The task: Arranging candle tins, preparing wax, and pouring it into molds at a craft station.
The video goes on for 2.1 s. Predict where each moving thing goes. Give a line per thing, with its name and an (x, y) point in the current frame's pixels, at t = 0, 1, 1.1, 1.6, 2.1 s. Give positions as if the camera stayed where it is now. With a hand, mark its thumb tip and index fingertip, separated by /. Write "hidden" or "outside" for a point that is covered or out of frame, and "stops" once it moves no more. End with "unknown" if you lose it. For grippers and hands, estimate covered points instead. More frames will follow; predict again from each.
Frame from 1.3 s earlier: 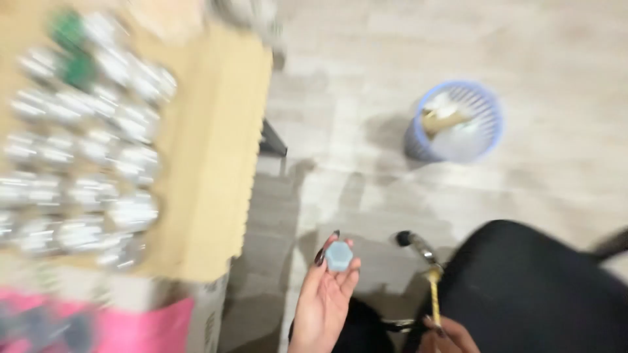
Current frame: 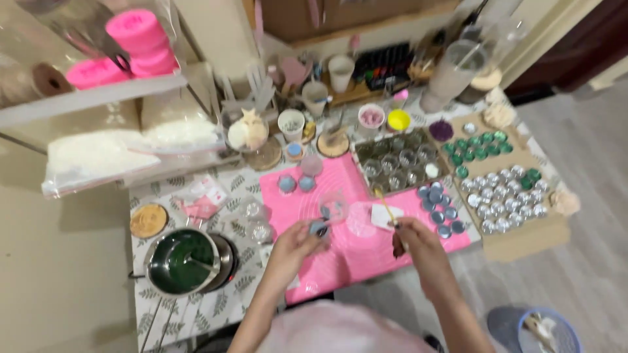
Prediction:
blue hexagonal wax piece: (318, 228) (303, 237) (315, 222) (329, 217) (334, 216)
small gold spoon: (390, 213) (350, 186) (349, 184) (368, 188) (353, 203)
left hand: (316, 238)/(320, 224) (303, 241)/(302, 231) (316, 232)/(314, 217) (323, 221)/(323, 212) (328, 259)/(303, 236)
right hand: (400, 231)/(391, 228) (369, 196)/(362, 195) (368, 196)/(360, 196) (385, 201)/(378, 198) (372, 210)/(365, 211)

